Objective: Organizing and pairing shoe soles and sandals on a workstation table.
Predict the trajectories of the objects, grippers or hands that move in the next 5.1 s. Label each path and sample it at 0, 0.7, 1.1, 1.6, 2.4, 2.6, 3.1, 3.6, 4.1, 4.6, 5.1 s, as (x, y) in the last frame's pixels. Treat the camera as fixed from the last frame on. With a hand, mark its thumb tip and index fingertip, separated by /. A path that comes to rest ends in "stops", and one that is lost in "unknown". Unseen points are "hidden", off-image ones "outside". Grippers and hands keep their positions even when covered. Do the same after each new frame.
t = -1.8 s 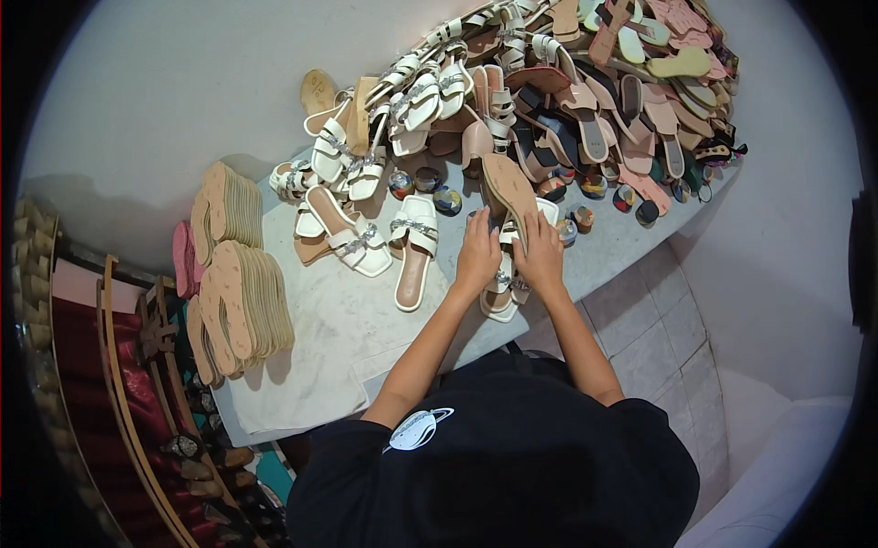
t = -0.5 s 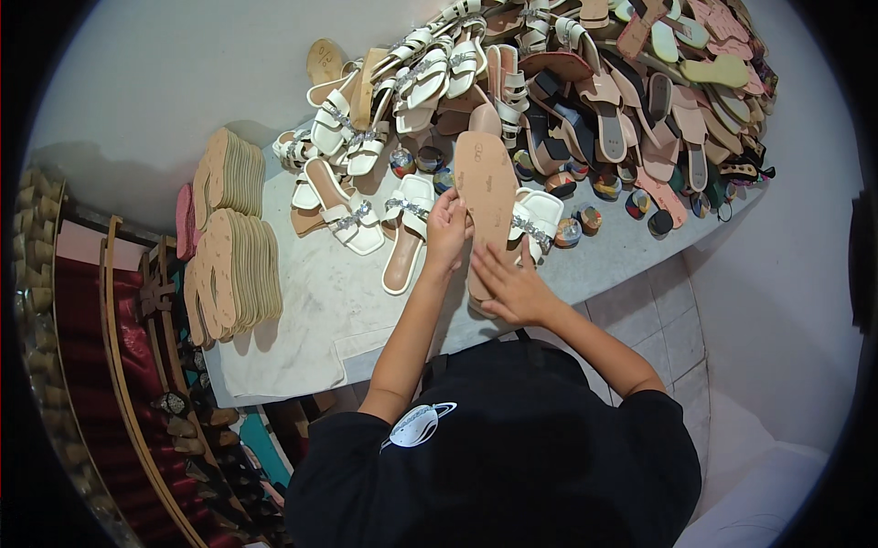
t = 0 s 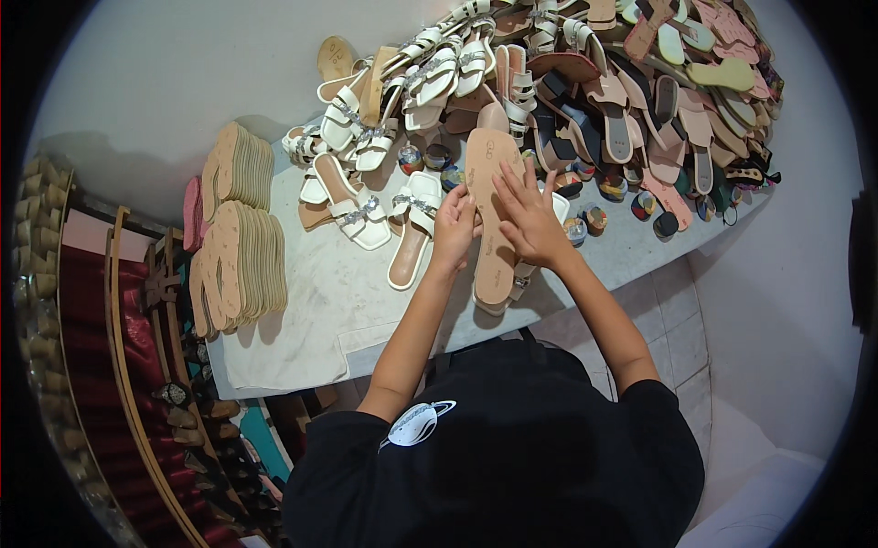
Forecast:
tan sole: (494, 216) (405, 195) (323, 204) (227, 215) (224, 155) (223, 152) (225, 157) (228, 156) (220, 158) stops
left hand: (475, 195)/(474, 183) (382, 191)/(385, 179) (322, 220)/(327, 204) (256, 271)/(244, 245) (237, 189)/(230, 171) (235, 188)/(230, 171) (238, 189)/(234, 172) (240, 188)/(234, 176) (245, 179)/(235, 162) (378, 180)/(372, 152) (529, 174)/(522, 146)
right hand: (500, 227)/(493, 182) (452, 280)/(437, 268) (355, 250)/(359, 215) (259, 241)/(262, 210) (244, 169)/(250, 149) (247, 168)/(249, 148) (245, 170)/(249, 151) (246, 170)/(253, 152) (261, 164)/(265, 146) (385, 168)/(391, 147) (549, 165)/(556, 149)

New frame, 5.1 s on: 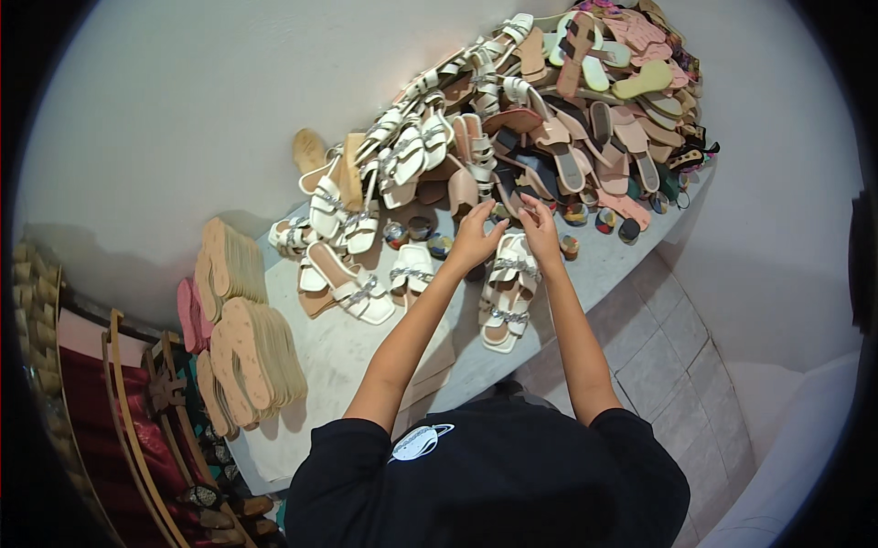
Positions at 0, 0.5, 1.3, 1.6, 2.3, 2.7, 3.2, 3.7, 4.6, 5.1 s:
pink patterned sole: (512, 121) (512, 121) (524, 118) (527, 117) (539, 210) (495, 240) (490, 261) (489, 261) (504, 243) (503, 275)
pink patterned sole: hidden hidden (520, 126) (523, 125) (534, 225) (491, 249) (489, 270) (488, 269) (517, 269) (516, 264)
left hand: (505, 224)/(493, 201) (532, 169)/(517, 150) (508, 131)/(508, 124) (511, 127)/(510, 121) (509, 214)/(507, 199) (503, 262)/(454, 210) (479, 291)/(464, 236) (477, 284)/(465, 238) (464, 253)/(445, 230) (462, 247)/(476, 243)
right hand: (519, 212)/(521, 196) (540, 161)/(539, 148) (533, 133)/(532, 117) (539, 134)/(535, 115) (547, 222)/(533, 192) (521, 270)/(506, 228) (518, 287)/(514, 257) (515, 285)/(513, 260) (515, 271)/(524, 237) (493, 247)/(490, 200)

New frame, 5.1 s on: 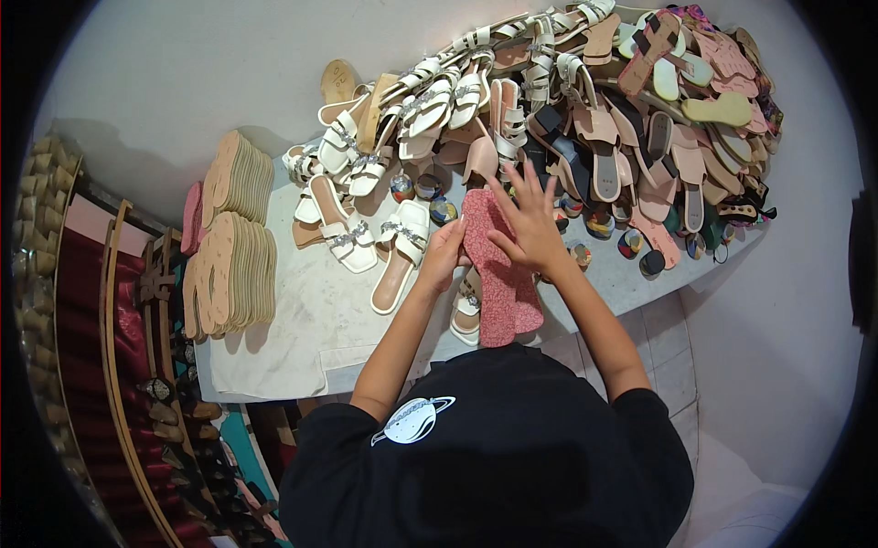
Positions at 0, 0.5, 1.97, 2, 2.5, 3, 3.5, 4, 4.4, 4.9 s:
pink patterned sole: (491, 264) (476, 234) (243, 301) (237, 300) (180, 261) (192, 211) (208, 198) (216, 200) (215, 199) (200, 207)
left hand: (458, 219)/(476, 220) (438, 196)/(456, 199) (205, 272)/(225, 268) (200, 276)/(219, 271) (194, 318)/(201, 310) (201, 246)/(205, 239) (217, 235)/(220, 230) (224, 234)/(226, 229) (219, 229)/(224, 228) (223, 234)/(213, 226)
right hand: (487, 231)/(499, 178) (489, 339)/(471, 314) (238, 249)/(239, 234) (231, 249)/(233, 235) (180, 216)/(183, 209) (201, 239)/(192, 218) (216, 240)/(217, 234) (224, 239)/(225, 235) (223, 238)/(226, 229) (218, 239)/(216, 226)

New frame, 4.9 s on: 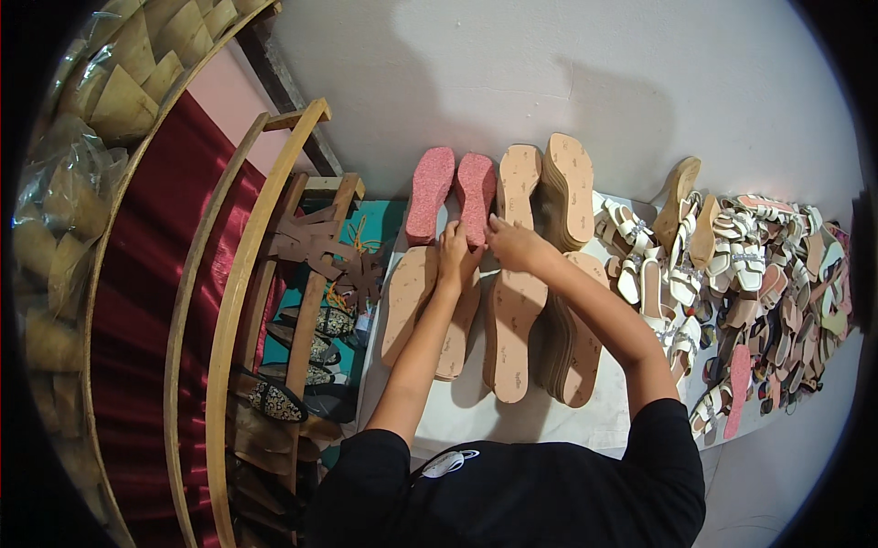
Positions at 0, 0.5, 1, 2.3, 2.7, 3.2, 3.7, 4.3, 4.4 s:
pink patterned sole: (475, 196) (470, 198) (486, 212) stops
pink patterned sole: (738, 388) (738, 388) (738, 388) (739, 384) (729, 397) (723, 403) (715, 399) (675, 362) (655, 352)
left hand: (481, 244)/(466, 224) (478, 248)/(459, 222) (583, 366)/(580, 341) (730, 372)/(737, 347) (724, 370)/(724, 354) (720, 372)/(719, 355) (707, 362)/(705, 347) (664, 325)/(660, 304) (640, 312)/(634, 288)
right hand: (504, 259)/(492, 235) (525, 313)/(507, 281) (590, 371)/(595, 350) (716, 418)/(737, 403) (715, 418)/(740, 395) (703, 416)/(724, 380) (717, 405)/(724, 378) (671, 451)/(664, 437) (669, 442)/(662, 439)

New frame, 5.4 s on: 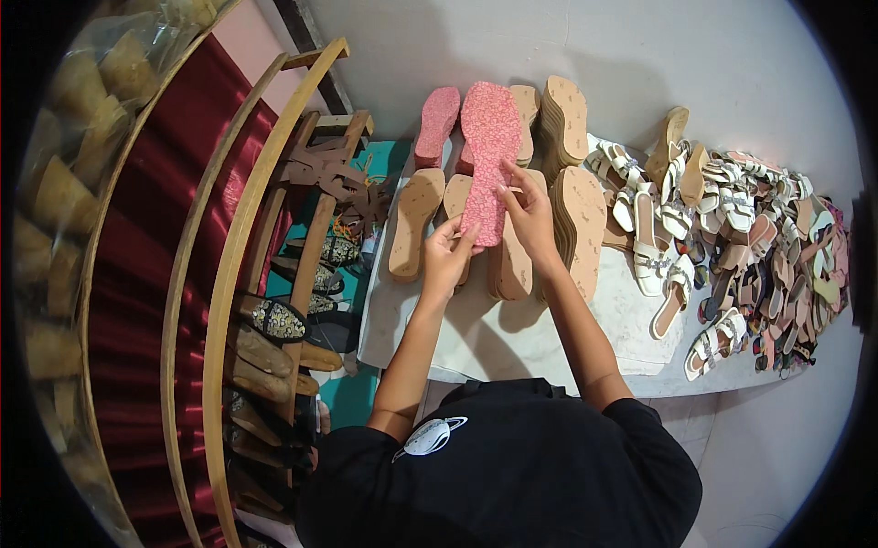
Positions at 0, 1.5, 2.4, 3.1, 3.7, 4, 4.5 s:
pink patterned sole: (487, 162) (476, 129) stops
left hand: (478, 227)/(476, 213) (485, 180)/(462, 151) (485, 178)/(461, 154) (607, 274)/(615, 254) (712, 318)/(718, 302) (734, 312)/(741, 295) (774, 233)/(781, 220)
right hand: (499, 190)/(503, 162) (464, 225)/(470, 193) (477, 228)/(484, 196) (616, 293)/(627, 267) (713, 331)/(720, 314) (735, 324)/(741, 309) (770, 265)/(776, 252)

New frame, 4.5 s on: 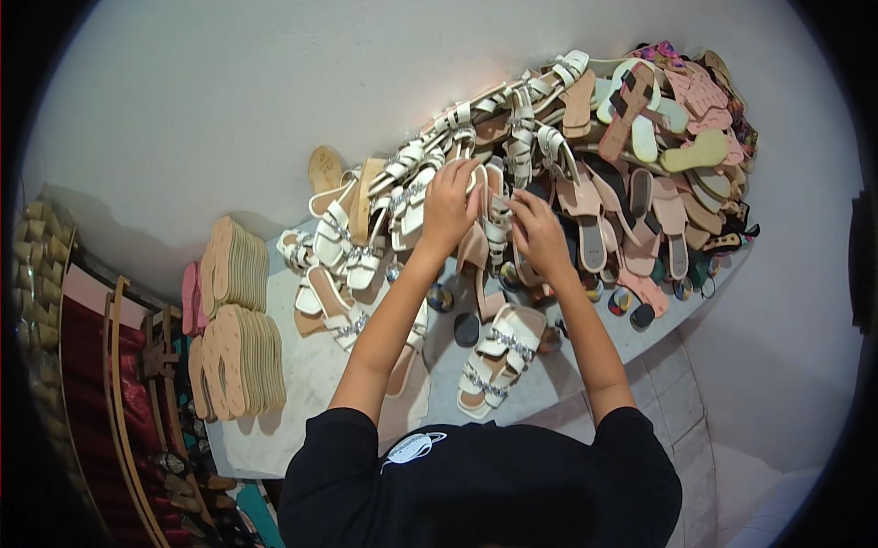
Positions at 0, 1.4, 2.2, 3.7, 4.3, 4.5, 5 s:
tan sole: hidden hidden hidden (460, 140) (429, 175) stops
tan sole: hidden hidden hidden (480, 129) (475, 161) (481, 188) (482, 182)
pale yellow sole: hidden hidden (473, 175) (486, 177) (421, 223) (429, 229) (447, 227)
left hand: (478, 187)/(475, 162) (460, 165)/(466, 134) (453, 162)/(460, 133) (437, 168)/(449, 149) (397, 204)/(412, 188) (410, 232)/(413, 202) (436, 206)/(422, 187)
right hand: (516, 224)/(510, 203) (481, 173)/(470, 146) (474, 158)/(471, 155) (498, 131)/(487, 114) (467, 198)/(448, 189) (487, 250)/(470, 240) (488, 226)/(488, 214)

